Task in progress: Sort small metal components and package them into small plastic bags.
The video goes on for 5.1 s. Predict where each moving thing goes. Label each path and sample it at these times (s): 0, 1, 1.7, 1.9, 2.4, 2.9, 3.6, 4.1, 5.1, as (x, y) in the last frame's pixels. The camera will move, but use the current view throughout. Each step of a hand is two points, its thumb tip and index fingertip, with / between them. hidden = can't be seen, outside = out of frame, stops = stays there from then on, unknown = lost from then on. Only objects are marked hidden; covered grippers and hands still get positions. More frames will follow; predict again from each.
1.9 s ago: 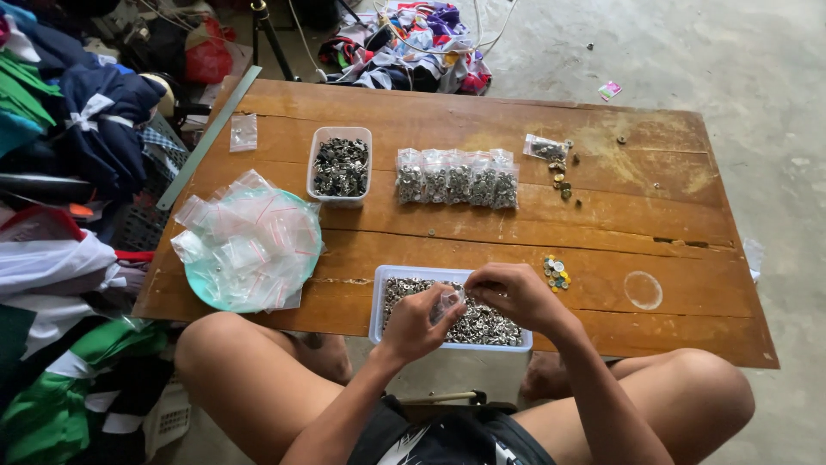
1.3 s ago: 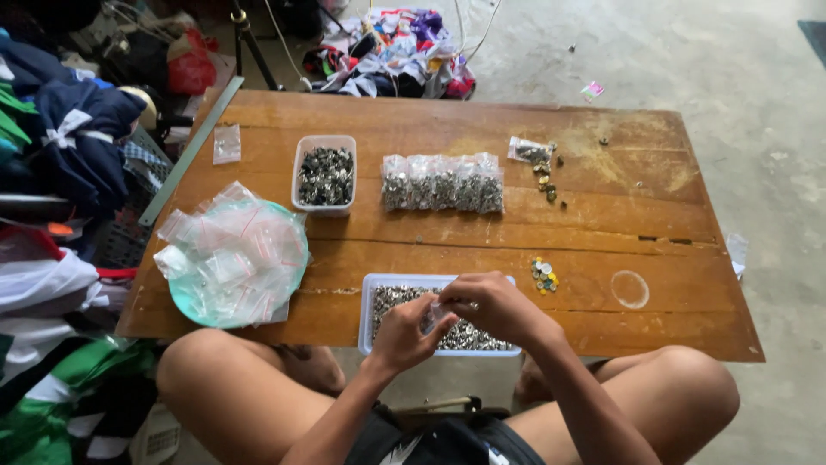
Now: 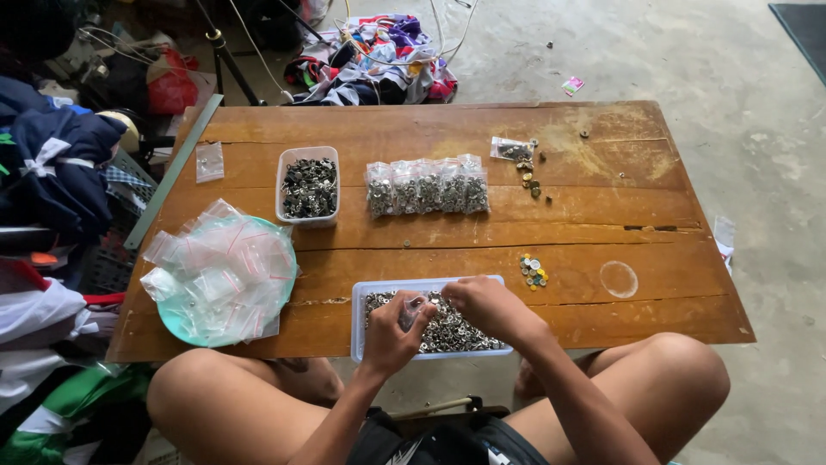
small clear zip bag: (412, 311) (418, 311) (425, 317) (426, 315) (423, 315) (421, 313) (425, 316) stops
left hand: (434, 308)/(425, 310) (438, 310)/(428, 305) (437, 320)/(433, 312) (439, 320)/(433, 312) (445, 319)/(432, 318) (444, 318)/(428, 317) (437, 325)/(435, 308) (448, 330)/(439, 314) (451, 335)/(447, 332)
right hand: (455, 300)/(447, 301) (451, 307)/(450, 305) (443, 305)/(434, 304) (443, 307)/(432, 302) (445, 309)/(426, 308) (439, 311)/(426, 310) (434, 309)/(420, 306) (433, 307)/(417, 311) (430, 310)/(427, 302)

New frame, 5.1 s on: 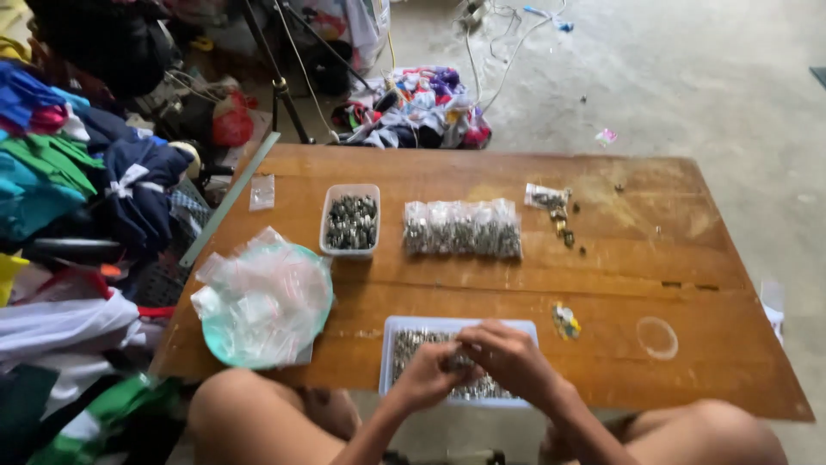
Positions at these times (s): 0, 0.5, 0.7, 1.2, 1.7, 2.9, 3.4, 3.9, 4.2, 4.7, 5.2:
small clear zip bag: (458, 360) (456, 362) (456, 353) (441, 338) (449, 347) (446, 315) (458, 324) (463, 344) (463, 341) (465, 348) (456, 338)
left hand: (481, 376)/(477, 372) (482, 375)/(480, 357) (476, 364)/(475, 360) (464, 344)/(458, 334) (472, 365)/(472, 339) (474, 318)/(461, 312) (484, 328)/(469, 326) (492, 346)/(472, 344) (490, 349)/(472, 340) (476, 367)/(474, 342) (469, 359)/(465, 334)
right hand: (463, 348)/(461, 339) (464, 352)/(464, 342) (474, 343)/(473, 334) (468, 375)/(454, 360) (482, 356)/(467, 356) (470, 328)/(468, 327) (483, 312)/(475, 303) (468, 338)/(462, 330) (471, 339)/(465, 330) (483, 334)/(475, 328) (499, 342)/(488, 328)

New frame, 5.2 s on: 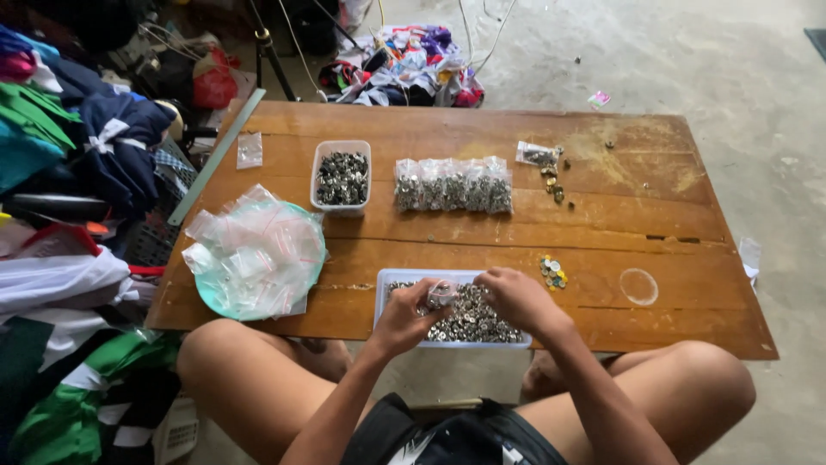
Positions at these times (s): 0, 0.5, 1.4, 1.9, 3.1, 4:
small clear zip bag: (441, 294) (438, 293) (441, 303) (442, 303) (435, 311) (438, 312)
left hand: (455, 314)/(450, 290) (457, 314)/(447, 285) (466, 317)/(462, 300) (460, 319)/(454, 310) (457, 317)/(451, 308) (458, 325)/(451, 315)
right hand: (485, 299)/(475, 287) (471, 309)/(468, 306) (474, 314)/(475, 314) (479, 310)/(474, 304) (476, 307)/(475, 308) (488, 312)/(485, 311)

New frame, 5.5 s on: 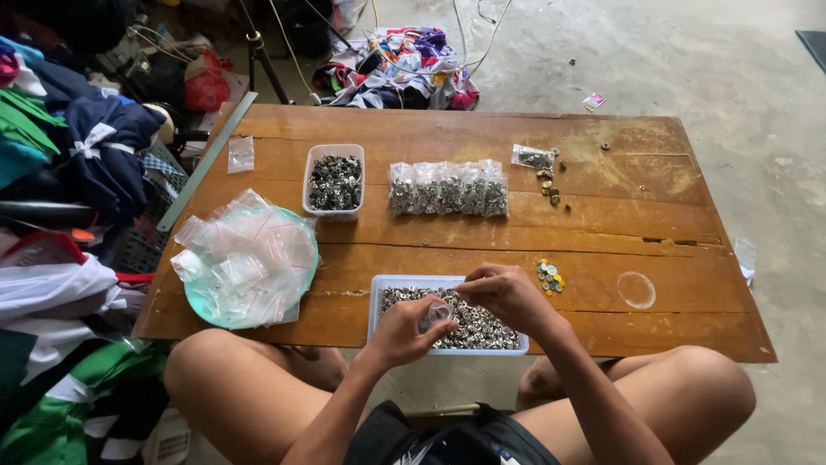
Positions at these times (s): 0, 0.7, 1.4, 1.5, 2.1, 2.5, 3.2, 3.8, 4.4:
right hand: (463, 299)/(456, 295) (455, 298)/(443, 299) (453, 302)/(438, 303) (451, 304)/(438, 305) (453, 303)/(439, 305) (453, 298)/(440, 297) (458, 303)/(443, 299) stops

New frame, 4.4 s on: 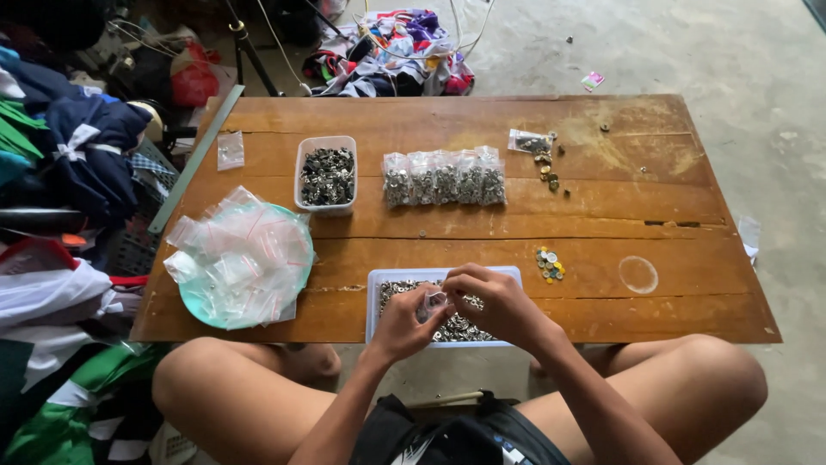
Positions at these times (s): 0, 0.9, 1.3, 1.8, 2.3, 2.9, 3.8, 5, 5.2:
left hand: (457, 309)/(448, 307) (459, 313)/(445, 304) (455, 314)/(449, 298) (455, 312)/(449, 300) (451, 308)/(444, 301) (443, 296)/(438, 299) (445, 301)/(438, 302) (451, 308)/(443, 307) (449, 307)/(440, 305)
right hand: (452, 295)/(441, 292) (452, 289)/(443, 286) (468, 279)/(464, 266) (447, 291)/(451, 283) (456, 287)/(451, 285) (443, 309)/(453, 313) (457, 309)/(450, 305) (451, 297)/(442, 294) (447, 294)/(436, 288)

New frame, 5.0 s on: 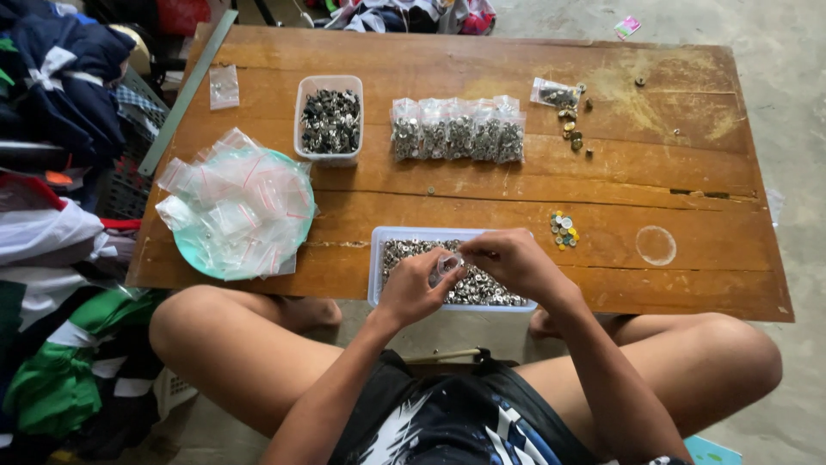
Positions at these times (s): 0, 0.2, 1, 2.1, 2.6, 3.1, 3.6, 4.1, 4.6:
small clear zip bag: (445, 267) (443, 265) (426, 255) (413, 258) (426, 257) (429, 262) (431, 261) (442, 270) (446, 277)
left hand: (467, 270)/(457, 268) (465, 269)/(454, 265) (445, 249)/(441, 255) (444, 264)/(427, 251) (456, 264)/(442, 244) (454, 264)/(451, 256) (453, 257)/(445, 257) (466, 271)/(457, 266) (468, 279)/(458, 273)

